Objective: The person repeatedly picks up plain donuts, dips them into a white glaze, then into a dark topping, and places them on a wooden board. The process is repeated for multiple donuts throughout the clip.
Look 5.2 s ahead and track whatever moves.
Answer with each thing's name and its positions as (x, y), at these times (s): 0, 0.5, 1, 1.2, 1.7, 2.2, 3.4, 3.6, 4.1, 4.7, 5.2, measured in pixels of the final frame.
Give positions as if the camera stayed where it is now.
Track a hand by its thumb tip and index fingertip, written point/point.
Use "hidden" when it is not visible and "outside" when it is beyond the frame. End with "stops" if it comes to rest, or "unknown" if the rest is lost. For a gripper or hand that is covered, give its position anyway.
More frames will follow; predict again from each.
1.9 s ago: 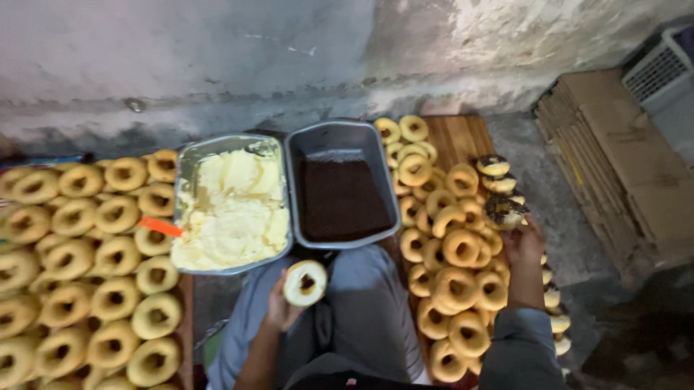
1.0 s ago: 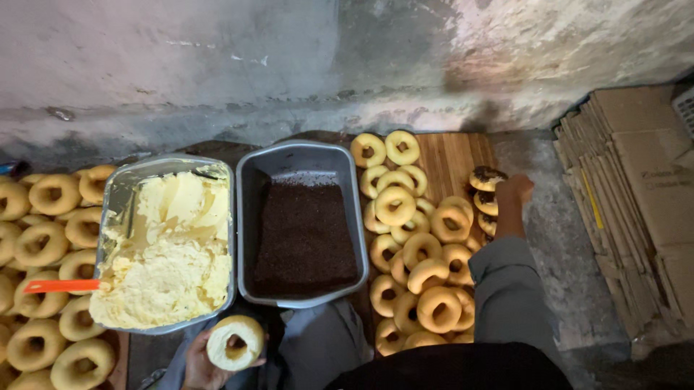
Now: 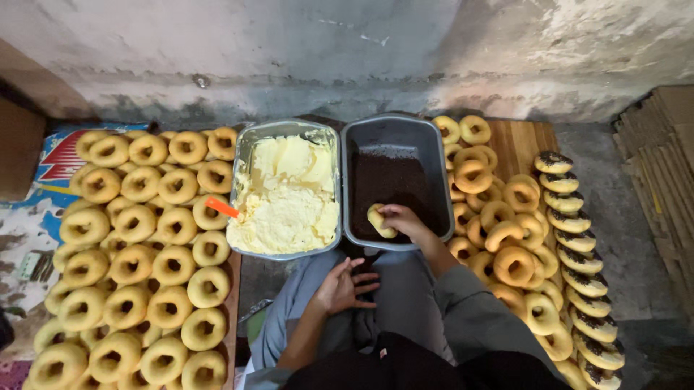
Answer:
cream-topped donut: (382, 220) (412, 221) (543, 189) (556, 161) (549, 148) stops
plain golden donut: hidden hidden hidden hidden hidden hidden (601, 377) (601, 377) (592, 387) (562, 318) (536, 276)
left hand: (345, 257)/(363, 261) (383, 266)/(386, 265) (451, 273)/(447, 257) (455, 271)/(448, 259) (467, 271)/(455, 258) (467, 272)/(456, 259) (461, 270)/(452, 260) (448, 272)/(444, 265) (439, 279)/(436, 273) (436, 277)/(434, 266) (436, 278)/(433, 267)
right hand: (385, 220)/(382, 208) (433, 221)/(424, 212) (570, 194)/(572, 185) (579, 158)/(589, 153) (577, 132)/(593, 130) (549, 151)/(587, 136) (553, 311)/(573, 312) (585, 362)/(609, 378) (581, 376)/outside (557, 311)/(563, 309) (539, 279)/(551, 278)

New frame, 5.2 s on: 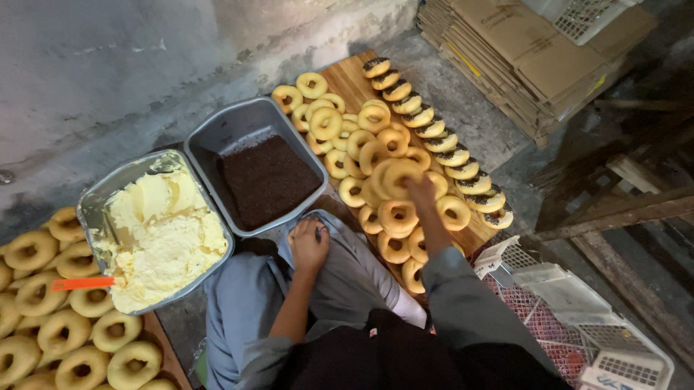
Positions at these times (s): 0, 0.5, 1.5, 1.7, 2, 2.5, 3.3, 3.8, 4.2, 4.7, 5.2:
plain golden donut: (402, 178) (383, 186) stops
golden ring donut: hidden (456, 210) (197, 285) (160, 262) (160, 331) (163, 306) (195, 312) (206, 272) (195, 291) (227, 297) (222, 295)
golden ring donut: hidden hidden (191, 328) (173, 339) (157, 352) (165, 342) (165, 331) (185, 322) (214, 318) stops
left hand: (325, 230)/(320, 223) (327, 232)/(322, 227) (170, 346)/(181, 323) (140, 371)/(159, 334) (129, 370)/(151, 332) (129, 367)/(150, 328) (141, 343)/(153, 318) (146, 342)/(172, 306) (170, 325)/(196, 299) (182, 319)/(203, 293) (184, 317)/(205, 292)
right hand: (408, 179)/(419, 172) (460, 206)/(470, 208) (191, 303)/(188, 283) (160, 288)/(140, 283) (170, 337)/(146, 339) (175, 323)/(149, 325) (190, 333)/(183, 317) (208, 318)/(190, 301) (204, 326)/(173, 315) (218, 329)/(211, 296) (221, 336)/(196, 315)

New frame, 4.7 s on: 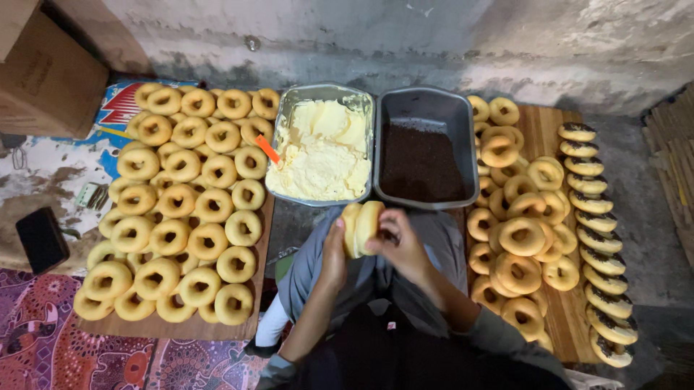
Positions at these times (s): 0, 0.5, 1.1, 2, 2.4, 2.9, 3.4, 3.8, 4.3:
golden ring donut: (371, 227) (373, 223) (377, 207) (479, 191) (591, 156) (587, 106) (581, 117) stops
golden ring donut: (352, 230) (350, 233) (337, 225) (352, 244) (346, 246) (345, 248) (347, 246) (417, 236) (420, 179)
left hand: (336, 218)/(353, 211) (333, 218)/(354, 212) (314, 215)/(336, 208) (330, 231)/(349, 229) (339, 232)/(355, 228) (355, 250)/(364, 244) (358, 245)/(364, 240) (402, 215)/(410, 212) (375, 229)/(389, 231)
right hand: (365, 245)/(372, 218) (366, 251)/(366, 223) (390, 218)/(383, 193) (510, 187)/(498, 177) (609, 160)/(621, 152) (611, 97)/(618, 94) (582, 92)/(581, 89) (431, 212)/(411, 213) (414, 185)/(410, 173)

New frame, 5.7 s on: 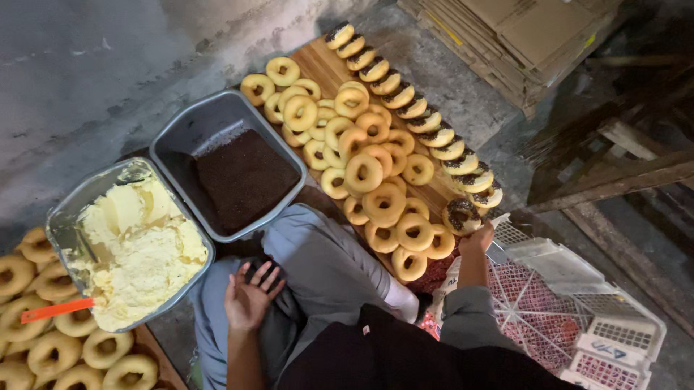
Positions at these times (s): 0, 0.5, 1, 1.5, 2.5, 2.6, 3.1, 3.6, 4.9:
golden ring donut: (418, 169) (418, 169) (412, 150) (411, 137) (228, 306) (220, 317) (212, 320) (196, 336) (158, 350)
pale ring donut: hidden hidden hidden hidden (243, 311) (236, 319) (226, 317) (192, 329) (127, 351)
plain golden donut: hidden hidden hidden hidden (408, 160) (404, 158) (347, 124) stops
left hand: (229, 277)/(248, 266) (231, 277)/(249, 264) (233, 276)/(249, 264) (232, 274)/(248, 263) (205, 328)/(235, 292) (199, 336)/(226, 302) (194, 336)/(211, 304) (165, 358)/(186, 321) (132, 374)/(139, 344)
right hand: (491, 214)/(483, 208) (439, 182)/(454, 179) (414, 149)/(427, 143) (408, 135)/(432, 130) (414, 152)/(423, 153) (416, 147)/(424, 149) (358, 120)/(368, 120) (210, 362)/(187, 340) (147, 360)/(123, 360)

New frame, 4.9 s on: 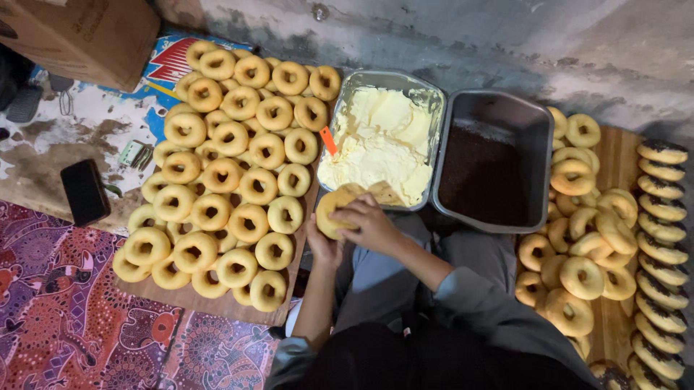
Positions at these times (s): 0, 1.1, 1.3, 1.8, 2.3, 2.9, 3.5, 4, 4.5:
golden ring donut: (329, 220) (352, 233) (362, 236) (384, 239) (414, 251) (411, 252) (407, 249) (419, 257) (453, 254)
pale ring donut: (343, 209) (394, 219) (382, 243) (454, 233) (498, 177) (492, 207) (663, 385) (656, 382) (650, 378)
left hand: (312, 218)/(330, 206) (330, 221)/(355, 216) (349, 218)/(371, 217) (368, 218)/(390, 220) (395, 229)/(414, 235) (390, 235)/(406, 245) (388, 230)/(407, 240) (402, 238)/(423, 247) (427, 243)/(443, 249)
right hand: (344, 228)/(337, 212) (381, 246)/(373, 228) (385, 248)/(380, 232) (420, 247)/(427, 225) (484, 178)/(491, 168) (510, 213)/(502, 203) outside outside (479, 240)/(470, 231)

